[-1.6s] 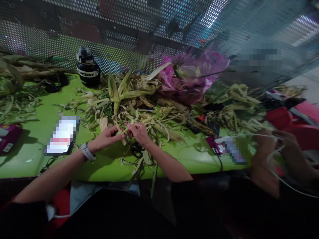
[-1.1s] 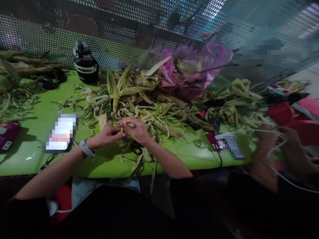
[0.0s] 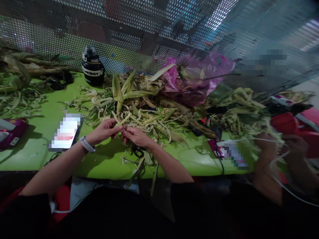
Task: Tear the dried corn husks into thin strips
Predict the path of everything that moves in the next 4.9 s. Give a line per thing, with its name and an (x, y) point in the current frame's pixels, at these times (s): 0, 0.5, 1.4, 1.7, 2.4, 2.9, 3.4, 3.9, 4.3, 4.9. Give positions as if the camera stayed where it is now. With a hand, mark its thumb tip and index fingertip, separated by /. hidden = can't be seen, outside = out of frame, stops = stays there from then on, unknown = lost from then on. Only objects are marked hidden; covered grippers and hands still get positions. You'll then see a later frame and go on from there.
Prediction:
pale folded corn husk strip: (122, 126) (122, 124) (121, 120) (121, 119) (117, 118) stops
left hand: (124, 128)/(123, 130) (122, 125)/(121, 127) (122, 124)/(122, 122) (119, 120)/(120, 121) (116, 116)/(117, 119) (120, 119)/(117, 124) (121, 120)/(117, 125) (121, 120)/(118, 125) (122, 121)/(120, 124) (119, 122)/(118, 117)
right hand: (122, 132)/(123, 138) (121, 133)/(124, 139) (122, 129)/(124, 136) (124, 128)/(124, 130) (121, 135)/(119, 134) (121, 136)/(119, 136) (121, 136)/(119, 137) (121, 137)/(120, 138) (121, 137)/(119, 137) (119, 138)/(117, 136)

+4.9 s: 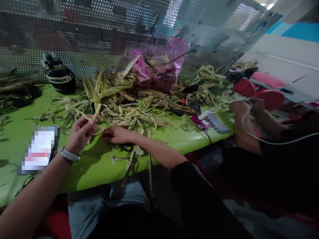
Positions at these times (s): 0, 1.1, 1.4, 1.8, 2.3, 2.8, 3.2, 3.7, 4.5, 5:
pale folded corn husk strip: (94, 119) (95, 118) (93, 118) (94, 120) (100, 121) (106, 130) (107, 132) (106, 127) (106, 128) (104, 116)
left hand: (95, 122)/(93, 118) (93, 119)/(93, 119) (91, 118)/(93, 119) (92, 119)/(98, 117) (103, 124)/(101, 120) (112, 137)/(110, 141) (113, 138)/(108, 144) (107, 128)/(108, 131) (105, 129)/(107, 132) (91, 118)/(90, 116)
right hand: (103, 140)/(101, 140) (132, 112)/(129, 110) (128, 103)/(129, 106) (115, 112)/(116, 111) (105, 130)/(112, 136) (104, 130)/(101, 127) (102, 126)/(103, 127) (105, 122)/(114, 126) (108, 117)/(109, 120) (111, 114)/(114, 116)

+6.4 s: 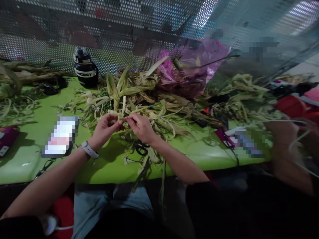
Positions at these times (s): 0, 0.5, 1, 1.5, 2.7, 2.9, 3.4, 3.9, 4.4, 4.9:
pale folded corn husk strip: (123, 116) (122, 117) (125, 124) (127, 132) (121, 115) (120, 118) (118, 119) (118, 119) (120, 120) (123, 118)
left hand: (124, 123)/(120, 120) (120, 121)/(121, 118) (126, 127)/(127, 126) (128, 140)/(129, 139) (114, 115)/(119, 117) (119, 122)/(117, 113) (116, 118)/(108, 109) (119, 120)/(110, 112) (122, 123)/(118, 117) (121, 125)/(119, 113)
right hand: (127, 119)/(127, 122) (124, 123)/(127, 128) (128, 114)/(132, 125) (121, 128)/(127, 135) (123, 123)/(123, 128) (119, 128)/(119, 133) (121, 130)/(120, 129) (116, 140)/(118, 136) (120, 136)/(120, 131) (126, 123)/(128, 123)

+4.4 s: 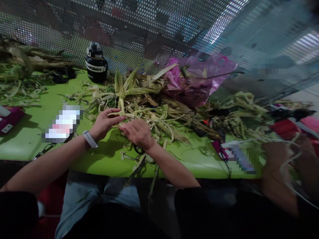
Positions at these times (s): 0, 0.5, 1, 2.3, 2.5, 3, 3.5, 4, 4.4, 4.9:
pale folded corn husk strip: (124, 115) (127, 114) (124, 113) (130, 121) (130, 123) (129, 113) (122, 113) (128, 123) (126, 118) (121, 110)
left hand: (125, 118)/(122, 112) (124, 119)/(124, 109) (123, 114)/(123, 111) (130, 123)/(132, 123) (130, 125)/(129, 126) (120, 109)/(122, 107) (124, 113)/(123, 115) (130, 125)/(130, 126) (125, 117)/(125, 119) (118, 107)/(123, 108)
right hand: (121, 130)/(122, 126) (129, 118)/(131, 119) (124, 126)/(123, 124) (136, 110)/(136, 121) (133, 111)/(136, 122) (138, 108)/(138, 115) (126, 118)/(130, 124) (132, 114)/(133, 126) (134, 115)/(128, 115) (129, 117)/(127, 119)

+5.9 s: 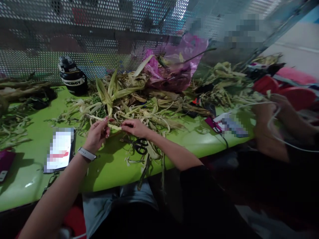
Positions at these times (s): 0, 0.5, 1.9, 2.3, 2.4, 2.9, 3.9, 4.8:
pale folded corn husk strip: (110, 124) (110, 125) (114, 122) (114, 124) (113, 124) (116, 129) (124, 138) (131, 135)
left hand: (108, 119)/(110, 123) (108, 118)/(112, 124) (110, 119)/(113, 123) (109, 119)/(112, 123) (106, 117)/(112, 123) (114, 125)/(114, 127) (123, 142)/(127, 138) (116, 143)/(129, 148)

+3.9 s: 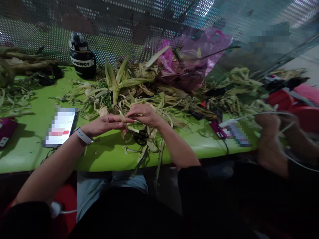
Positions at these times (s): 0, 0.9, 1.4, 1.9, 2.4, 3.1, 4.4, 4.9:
pale folded corn husk strip: (126, 124) (133, 123) (127, 115) (138, 93) (138, 95) hidden hidden hidden
long green corn husk leaf: hidden hidden hidden hidden hidden (99, 92) (111, 58) (48, 24)
left hand: (124, 128)/(129, 124) (117, 129)/(129, 136) (116, 120)/(122, 127) (104, 102)/(103, 94) (106, 107)/(106, 105) (104, 103)/(106, 100) (118, 79)/(118, 78) outside/(55, 23)
right hand: (129, 119)/(126, 120) (145, 94)/(140, 90) (131, 108)/(131, 113) (144, 95)/(143, 97) (142, 99)/(140, 102) (140, 103)/(137, 101) (145, 119)/(140, 115) (152, 133)/(149, 129)

